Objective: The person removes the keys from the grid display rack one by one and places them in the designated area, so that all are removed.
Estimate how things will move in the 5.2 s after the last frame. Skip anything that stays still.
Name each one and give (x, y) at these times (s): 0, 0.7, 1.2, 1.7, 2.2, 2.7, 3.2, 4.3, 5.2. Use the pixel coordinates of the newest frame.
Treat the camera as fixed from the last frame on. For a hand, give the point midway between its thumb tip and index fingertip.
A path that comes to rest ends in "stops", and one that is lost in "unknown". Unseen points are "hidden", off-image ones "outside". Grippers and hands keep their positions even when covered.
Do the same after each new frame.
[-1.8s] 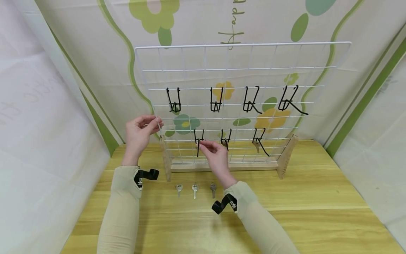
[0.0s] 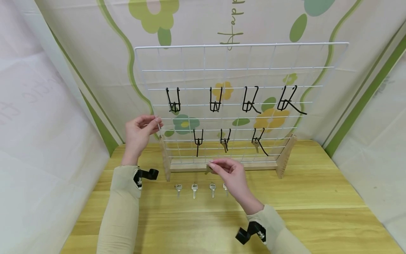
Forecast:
silver key: (208, 169) (240, 187) stops
silver key: (224, 144) (224, 144) (224, 144) (224, 144) (224, 144) (224, 144) (224, 144) (224, 145) (229, 154)
right hand: (211, 166) (239, 179) (238, 181) (237, 181) (241, 176) (238, 157) (229, 145) (227, 144) (232, 149)

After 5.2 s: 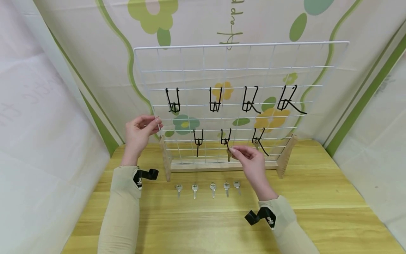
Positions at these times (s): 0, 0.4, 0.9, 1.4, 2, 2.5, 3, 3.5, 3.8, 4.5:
silver key: (229, 155) (235, 158) (246, 166) (253, 179) (252, 186) stops
right hand: (232, 149) (238, 153) (251, 162) (257, 174) (253, 179) (252, 180) (259, 171) (268, 148) (262, 144) (260, 142)

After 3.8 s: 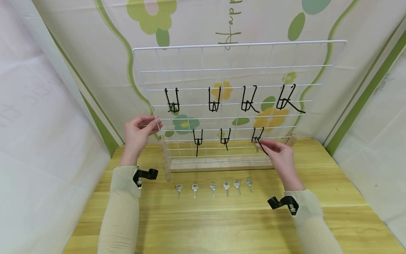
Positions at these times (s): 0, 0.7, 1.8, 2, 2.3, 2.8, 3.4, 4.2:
silver key: (256, 145) (256, 145) (263, 154) (266, 157) (272, 158) (273, 168) (267, 181) (263, 183)
right hand: (261, 143) (260, 141) (268, 149) (271, 151) (277, 153) (278, 163) (270, 175) (266, 176)

